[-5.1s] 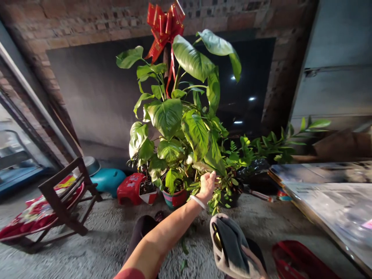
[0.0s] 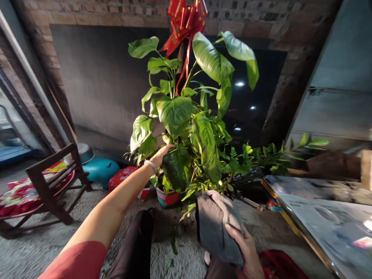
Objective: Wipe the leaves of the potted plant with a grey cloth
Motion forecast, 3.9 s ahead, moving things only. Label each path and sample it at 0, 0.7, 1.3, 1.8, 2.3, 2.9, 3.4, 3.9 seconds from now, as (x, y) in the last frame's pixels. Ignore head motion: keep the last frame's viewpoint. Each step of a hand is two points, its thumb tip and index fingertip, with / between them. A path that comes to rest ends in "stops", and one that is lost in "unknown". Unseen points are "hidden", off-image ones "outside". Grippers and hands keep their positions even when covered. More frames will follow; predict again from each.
grey cloth: (218, 225) (233, 215) (256, 201) (254, 184) (229, 189) (220, 211) hidden hidden

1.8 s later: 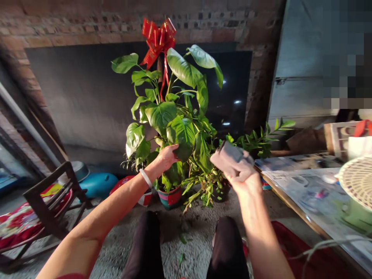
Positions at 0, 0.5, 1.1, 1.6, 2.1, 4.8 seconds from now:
grey cloth: (231, 161) (215, 170) (212, 191) hidden hidden (127, 169)
left hand: (179, 145)/(181, 144) (176, 151)/(178, 152) (168, 149)/(167, 146) (163, 129)/(158, 131) (157, 137)/(153, 140) (123, 152)/(123, 149)
right hand: (237, 156)/(238, 151) (221, 160)/(222, 159) (216, 186)/(217, 187) unknown

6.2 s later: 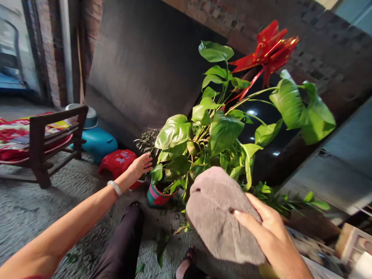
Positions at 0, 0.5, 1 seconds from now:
grey cloth: (224, 215) (175, 204) (158, 212)
right hand: (232, 208)/(230, 196) (186, 190)/(185, 190) (169, 202)/(172, 196)

